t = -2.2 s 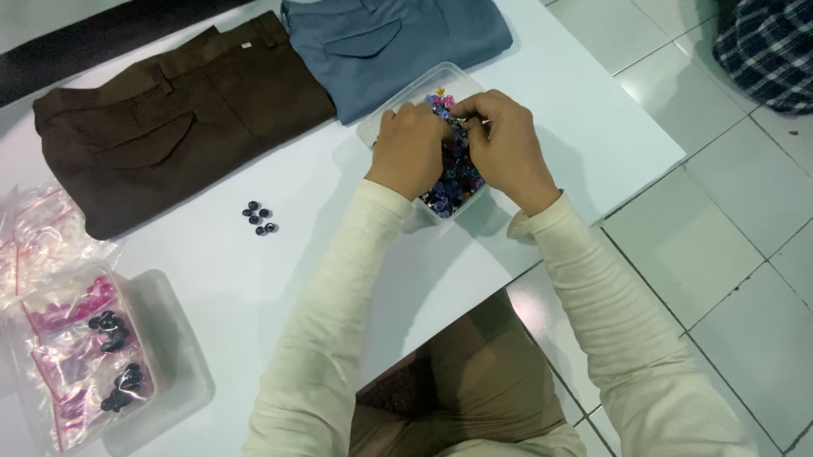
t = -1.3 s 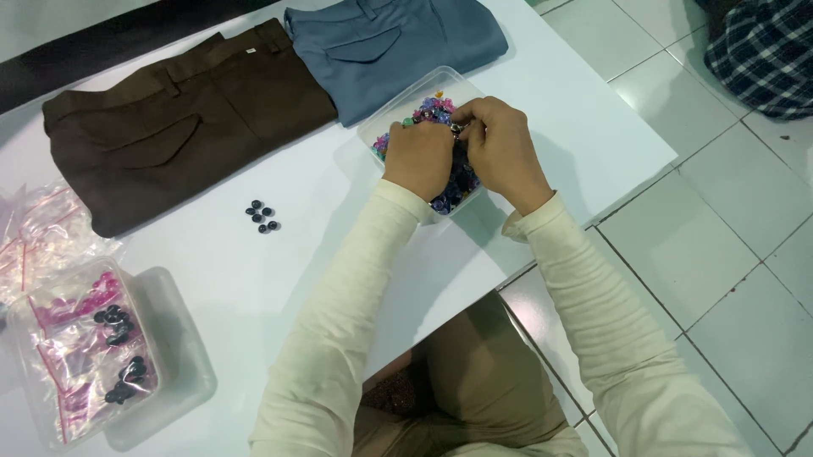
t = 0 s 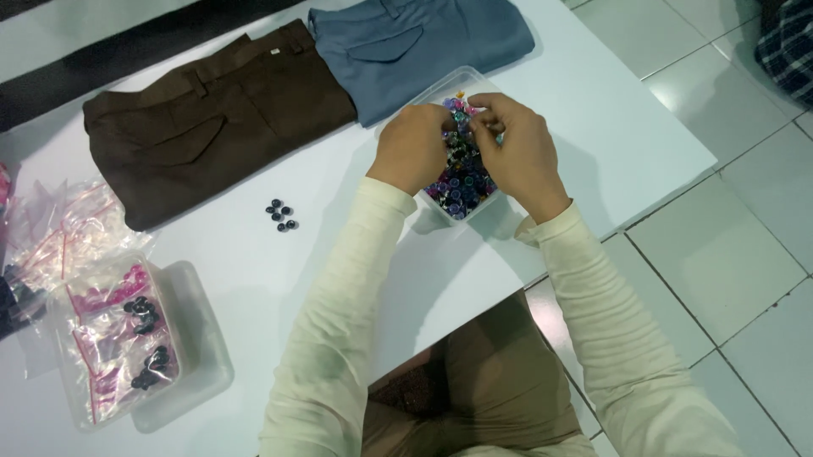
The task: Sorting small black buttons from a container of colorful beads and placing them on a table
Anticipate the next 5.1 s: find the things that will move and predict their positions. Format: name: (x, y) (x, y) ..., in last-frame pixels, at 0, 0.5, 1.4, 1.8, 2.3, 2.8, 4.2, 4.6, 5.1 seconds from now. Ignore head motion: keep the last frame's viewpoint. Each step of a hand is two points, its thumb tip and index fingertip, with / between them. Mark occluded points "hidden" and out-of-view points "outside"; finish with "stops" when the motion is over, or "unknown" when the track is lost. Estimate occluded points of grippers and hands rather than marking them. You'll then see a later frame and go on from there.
left hand: (431, 141)/(447, 133) (433, 146)/(439, 151) (447, 145)/(450, 146) (401, 107)/(406, 105) (409, 98)/(411, 100) (424, 158)/(436, 155) (463, 117)/(455, 141) (451, 145)/(449, 140) (427, 161)/(438, 162)
right hand: (480, 123)/(470, 102) (479, 130)/(467, 127) (486, 124)/(460, 107) (470, 145)/(454, 113) (461, 156)/(443, 145) (471, 118)/(456, 111) (477, 125)/(450, 119) (490, 140)/(473, 121) (500, 135)/(481, 127)

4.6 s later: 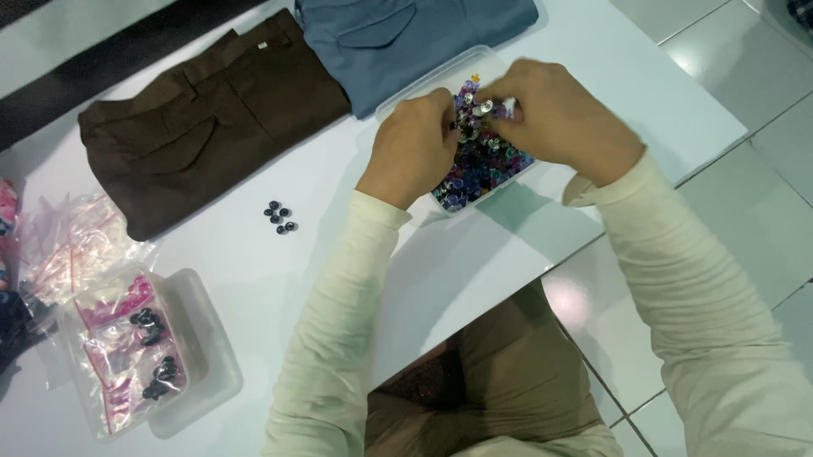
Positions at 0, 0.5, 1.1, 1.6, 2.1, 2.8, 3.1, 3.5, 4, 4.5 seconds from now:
small black button: hidden hidden hidden hidden (442, 117) (288, 241) stops
small black button: hidden hidden hidden hidden (472, 98) (324, 228) (300, 228) (297, 228) stops
left hand: (450, 133)/(447, 127) (426, 150)/(438, 151) (449, 160)/(458, 160) (426, 145)/(431, 133) (432, 125)/(432, 122) (294, 249)/(280, 244) (287, 252)/(275, 249) (288, 250)/(273, 243) (275, 249)/(269, 238) (269, 246)/(264, 224)
right hand: (492, 125)/(473, 105) (504, 117)/(483, 110) (488, 98)/(474, 96) (489, 116)/(472, 106) (488, 106)/(468, 105) (328, 241)/(309, 234) (296, 237)/(288, 235) (299, 237)/(289, 229) (301, 233)/(290, 222) (301, 222)/(282, 211)

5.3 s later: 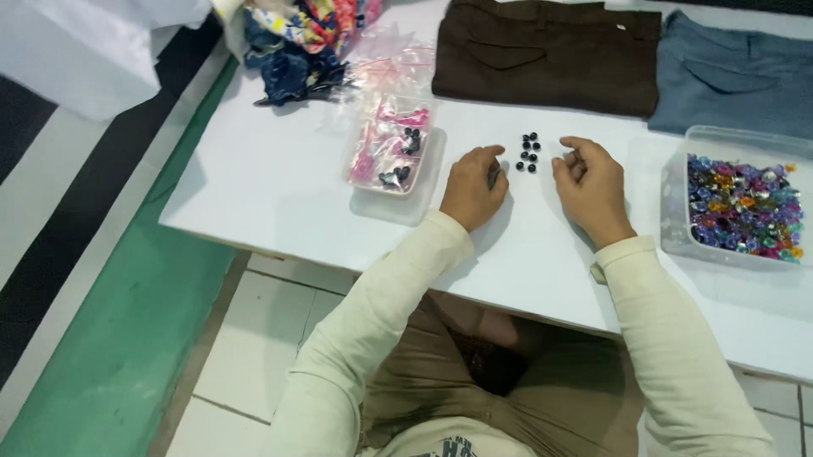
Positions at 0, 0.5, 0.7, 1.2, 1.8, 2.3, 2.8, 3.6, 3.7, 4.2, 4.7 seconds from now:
small clear zip bag: hidden hidden hidden (332, 98) (517, 78) (549, 82) (534, 91) (540, 84) (542, 83) (529, 94) (524, 97)
left hand: (501, 175)/(504, 151) (418, 163)/(419, 143) (324, 108)/(309, 104) (328, 119)/(323, 119) (487, 111)/(491, 110) (549, 90)/(541, 94) (534, 91)/(535, 94) (534, 99)/(529, 103) (533, 97)/(537, 85) (528, 105)/(538, 89) (521, 113)/(533, 89)
right hand: (560, 161)/(562, 145) (560, 167)/(559, 155) (558, 168)/(557, 157) (556, 171)/(554, 160) (553, 126)/(571, 99) (569, 91)/(561, 84) (538, 110)/(543, 82) (558, 99)/(557, 92) (555, 105)/(552, 101) (548, 117)/(538, 111) (535, 114)/(534, 108)

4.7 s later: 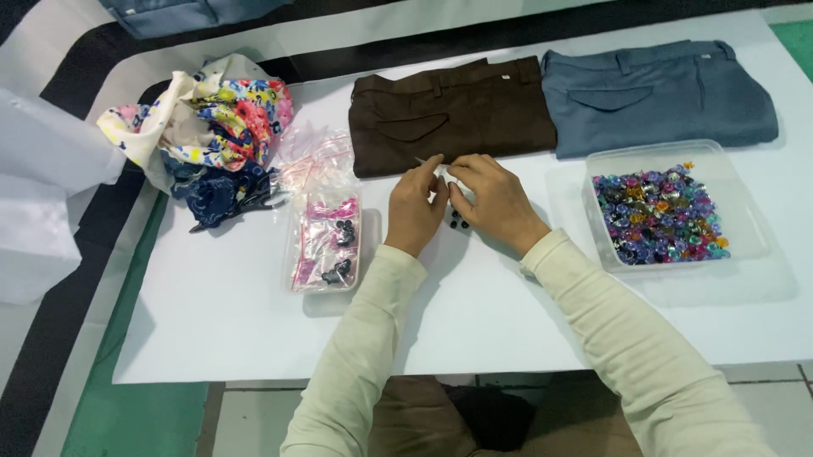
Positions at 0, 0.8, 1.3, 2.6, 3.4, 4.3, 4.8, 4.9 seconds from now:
small black button: (460, 190) (460, 190) (460, 190) (460, 190) (465, 176) (416, 188) (420, 195) (420, 194)
small black button: (464, 200) (464, 200) (464, 200) (464, 200) (464, 200) (464, 200) (463, 184) (470, 162)
small black button: (456, 200) (456, 200) (456, 200) (456, 200) (456, 200) (456, 200) (461, 185) (468, 161)
left hand: (439, 180)/(441, 160) (456, 184)/(451, 145) (461, 188)/(451, 150) (451, 179)/(437, 161) (451, 179)/(430, 158) (442, 167)/(421, 148) (452, 175)/(430, 154) (457, 176)/(434, 152)
right hand: (449, 182)/(448, 176) (457, 157)/(454, 157) (463, 166)/(452, 169) (466, 161)/(447, 155) (466, 180)/(461, 175) (479, 202)/(452, 198) (469, 188)/(462, 184) (473, 165)/(465, 159)

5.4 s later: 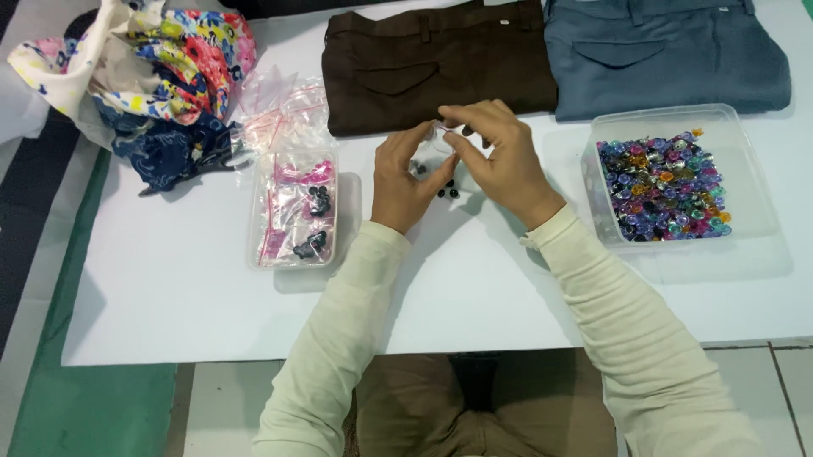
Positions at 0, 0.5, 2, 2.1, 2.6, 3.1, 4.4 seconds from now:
small clear zip bag: (429, 150) (409, 140) (423, 147) (407, 140) (415, 146) (431, 152) (441, 161)
small black button: (420, 169) (400, 159) (415, 160) (403, 156) (407, 161) (422, 165) hidden
small black button: (451, 184) (446, 183) (426, 133) (394, 151) hidden hidden hidden
small black button: (439, 182) (439, 182) (425, 149) (405, 159) hidden hidden hidden
small black button: (442, 193) (442, 193) (442, 193) (442, 193) (451, 175) (444, 145) hidden
small black button: (453, 193) (453, 193) (453, 193) (453, 193) (455, 174) (453, 124) hidden
left hand: (458, 160)/(437, 125) (434, 140)/(407, 113) (445, 151)/(423, 121) (428, 138)/(408, 114) (442, 147)/(416, 120) (459, 161)/(437, 129) (420, 155)/(414, 167)
right hand: (445, 135)/(437, 111) (454, 189)/(438, 187) (445, 120)/(437, 103) (451, 126)/(441, 125) (459, 178)/(450, 175) (452, 133)/(449, 118) (459, 158)/(457, 144)

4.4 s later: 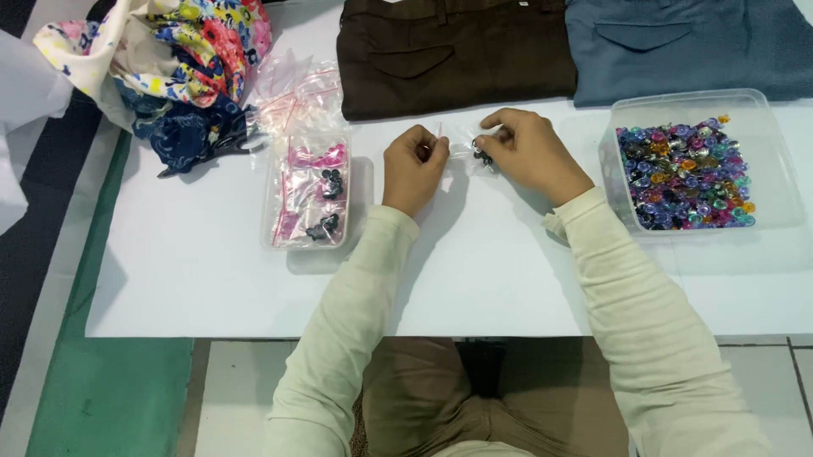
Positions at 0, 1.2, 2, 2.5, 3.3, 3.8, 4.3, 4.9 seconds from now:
small clear zip bag: (464, 147) (317, 152) stops
left hand: (443, 140)/(436, 152) (297, 153)/(273, 142) (453, 206)/(452, 167) (607, 190)/(638, 185) (653, 154)/(664, 150) (646, 171)/(649, 174) (651, 154)/(668, 145) (635, 165)/(659, 167)
right hand: (483, 144)/(481, 129) (337, 142)/(331, 128) (462, 189)/(466, 148) (705, 210)/(674, 203) (802, 162)/(775, 120) (794, 160)/(766, 128) (683, 201)/(691, 181) (704, 191)/(703, 157)

